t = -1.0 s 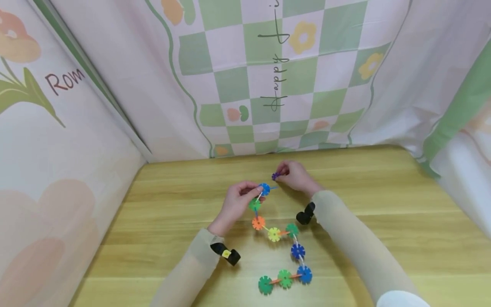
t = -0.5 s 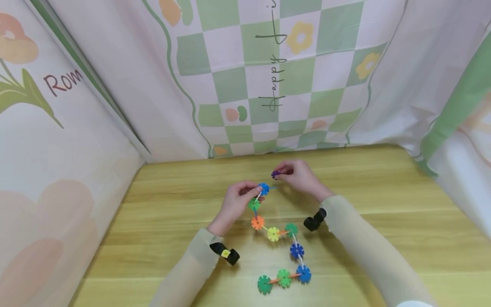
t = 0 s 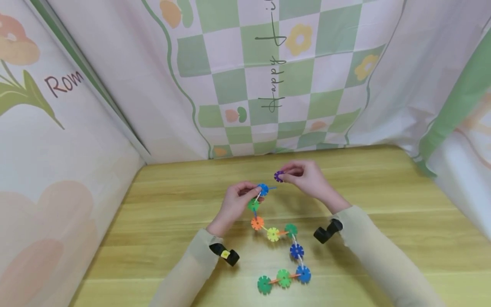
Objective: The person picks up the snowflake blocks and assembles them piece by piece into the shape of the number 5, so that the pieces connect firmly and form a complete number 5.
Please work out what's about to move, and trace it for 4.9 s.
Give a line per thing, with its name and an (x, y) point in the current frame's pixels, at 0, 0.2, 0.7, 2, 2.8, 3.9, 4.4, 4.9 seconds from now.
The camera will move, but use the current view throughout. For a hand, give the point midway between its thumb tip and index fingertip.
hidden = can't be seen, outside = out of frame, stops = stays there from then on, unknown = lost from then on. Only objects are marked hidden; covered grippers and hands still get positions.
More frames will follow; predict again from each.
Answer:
multicolored snowflake block chain: (273, 234) (273, 234) (274, 234) (269, 232) (266, 221) (265, 220) (265, 220) (263, 215)
purple snowflake block: (278, 177) (281, 179) (282, 186) (279, 185) (274, 175) (271, 179) (270, 181) (273, 192)
left hand: (271, 189) (271, 189) (271, 189) (272, 186) (267, 178) (264, 181) (263, 183) (265, 189)
right hand: (290, 175) (293, 177) (296, 183) (293, 184) (293, 173) (289, 255) (288, 252) (292, 227)

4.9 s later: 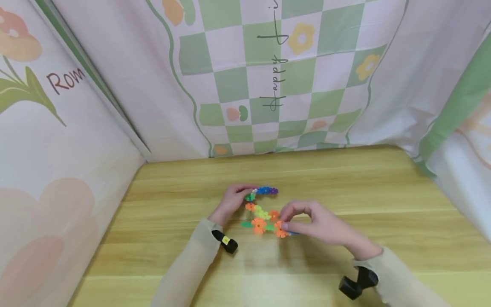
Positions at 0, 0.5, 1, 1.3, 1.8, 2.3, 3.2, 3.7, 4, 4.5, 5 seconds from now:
multicolored snowflake block chain: (263, 214) (267, 211) (267, 205) (263, 203) (265, 191) (268, 184) (269, 185) (265, 187) (265, 192) (267, 199) (266, 202)
purple snowflake block: (274, 191) (278, 202) (283, 213) (286, 221) (276, 230) (258, 225) (251, 218) (251, 226) (251, 233) (253, 238) (252, 238)
left hand: (266, 188) (267, 201) (267, 207) (262, 207) (257, 181) (260, 177) (252, 167) (250, 161) (252, 164) (256, 173) (256, 178)
right hand: (293, 226) (293, 197) (296, 172) (294, 173) (288, 173) (279, 172) (289, 183) (289, 197) (290, 204) (290, 207) (289, 208)

